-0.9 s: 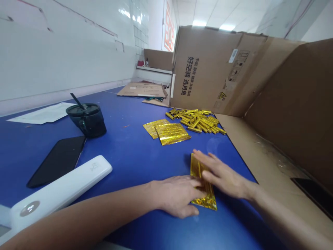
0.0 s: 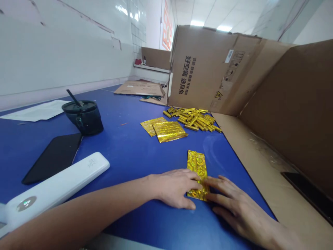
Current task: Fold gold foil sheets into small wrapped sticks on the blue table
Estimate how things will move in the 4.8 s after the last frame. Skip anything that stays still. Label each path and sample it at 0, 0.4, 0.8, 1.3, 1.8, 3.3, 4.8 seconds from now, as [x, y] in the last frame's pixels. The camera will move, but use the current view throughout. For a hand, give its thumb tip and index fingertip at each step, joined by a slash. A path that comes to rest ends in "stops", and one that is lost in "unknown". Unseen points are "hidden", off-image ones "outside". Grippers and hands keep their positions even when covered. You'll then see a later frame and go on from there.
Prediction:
left hand: [197, 211]/[205, 192] [195, 204]/[205, 195] [194, 206]/[205, 194] [199, 215]/[204, 193] [198, 182]/[201, 188] [193, 177]/[191, 177] [199, 182]/[203, 182]
right hand: [217, 209]/[202, 197] [215, 204]/[201, 199] [213, 203]/[199, 196] [214, 196]/[205, 198] [210, 183]/[209, 186] stops

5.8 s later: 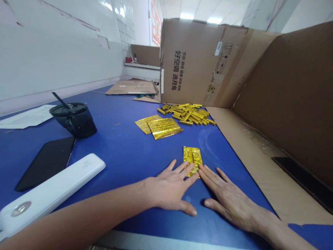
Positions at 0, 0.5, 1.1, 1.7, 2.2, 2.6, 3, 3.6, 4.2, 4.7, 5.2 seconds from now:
folded gold foil sheet: [193, 162] [197, 164] [200, 167] [203, 175] [204, 176] [206, 180] [207, 185] [198, 171] [195, 180] [193, 185] [188, 180]
left hand: [198, 216]/[202, 173] [188, 195]/[192, 165] [194, 176]/[191, 165] [187, 165]/[187, 161] [186, 177]/[190, 170] [192, 185]/[195, 172] [190, 183]/[198, 172] [185, 163]/[185, 159] [188, 161]/[182, 162] [188, 161]/[183, 164] [182, 156]/[179, 158]
right hand: [205, 203]/[198, 172] [200, 217]/[195, 179] [193, 231]/[190, 184] [176, 233]/[180, 188] [180, 242]/[180, 194] [199, 161]/[198, 165] [197, 166]/[196, 167] [195, 150]/[194, 146] [192, 153]/[192, 162] [189, 156]/[192, 167] [190, 154]/[191, 162]

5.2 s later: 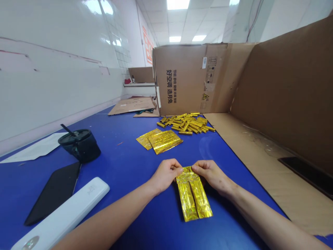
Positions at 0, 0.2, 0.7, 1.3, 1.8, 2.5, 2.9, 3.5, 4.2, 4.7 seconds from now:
folded gold foil sheet: [193, 194] [191, 186] [194, 182] [196, 184] [196, 184] [195, 185] [196, 184] [196, 184] [195, 183] [193, 176]
left hand: [184, 169]/[182, 172] [181, 165]/[182, 165] [182, 168]/[184, 166] [193, 185]/[195, 181] [193, 186]/[197, 181] [192, 186]/[196, 181] [189, 190]/[192, 171] [192, 208]/[195, 172] [193, 219]/[193, 172] [191, 196]/[191, 186]
right hand: [191, 166]/[194, 174] [193, 164]/[194, 170] [195, 164]/[195, 167] [195, 164]/[194, 164] [194, 165]/[195, 162] [193, 172]/[186, 173] [200, 181]/[190, 171] [205, 204]/[194, 169] [208, 191]/[201, 195] [204, 182]/[205, 189]

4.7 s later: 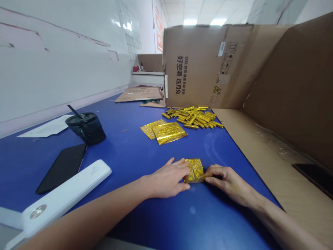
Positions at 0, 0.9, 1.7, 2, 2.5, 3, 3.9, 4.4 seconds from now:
left hand: [189, 190]/[191, 180] [192, 177]/[193, 175] [192, 176]/[190, 170] [190, 177]/[190, 169] [188, 178]/[199, 172] [189, 180]/[197, 175] [187, 174]/[192, 165] [188, 173]/[191, 161]
right hand: [205, 177]/[206, 185] [203, 177]/[205, 178] [203, 174]/[203, 172] [203, 174]/[204, 172] [204, 174]/[204, 173] [209, 175]/[195, 164] [202, 178]/[196, 167] [202, 178]/[195, 167]

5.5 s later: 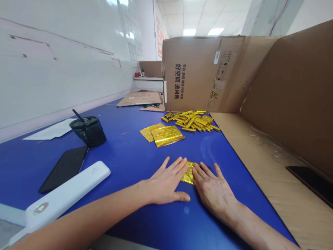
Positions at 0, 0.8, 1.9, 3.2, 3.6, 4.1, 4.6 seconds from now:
right hand: [198, 180]/[190, 169] [201, 176]/[201, 181] [202, 174]/[202, 178] [196, 179]/[189, 168] [198, 176]/[189, 168] [200, 172]/[201, 175] [202, 171]/[200, 175]

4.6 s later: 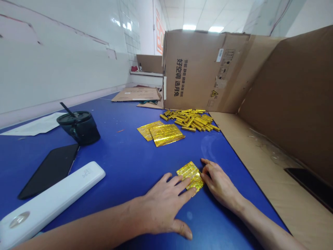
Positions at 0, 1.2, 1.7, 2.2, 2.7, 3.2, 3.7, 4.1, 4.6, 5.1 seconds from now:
left hand: [198, 237]/[198, 190] [198, 239]/[199, 194] [195, 232]/[198, 195] [188, 224]/[192, 177] [193, 188]/[182, 186] [192, 185]/[183, 185] [187, 180]/[184, 182] [188, 181]/[185, 183] [188, 182]/[185, 182] [188, 183]/[192, 177]
right hand: [204, 173]/[202, 177] [201, 174]/[206, 159] [202, 180]/[190, 169] [205, 182]/[191, 169] [205, 182]/[191, 170] [205, 183]/[191, 169] [205, 182]/[191, 170] [204, 181]/[197, 168] [203, 179]/[203, 175] [204, 183]/[191, 171]

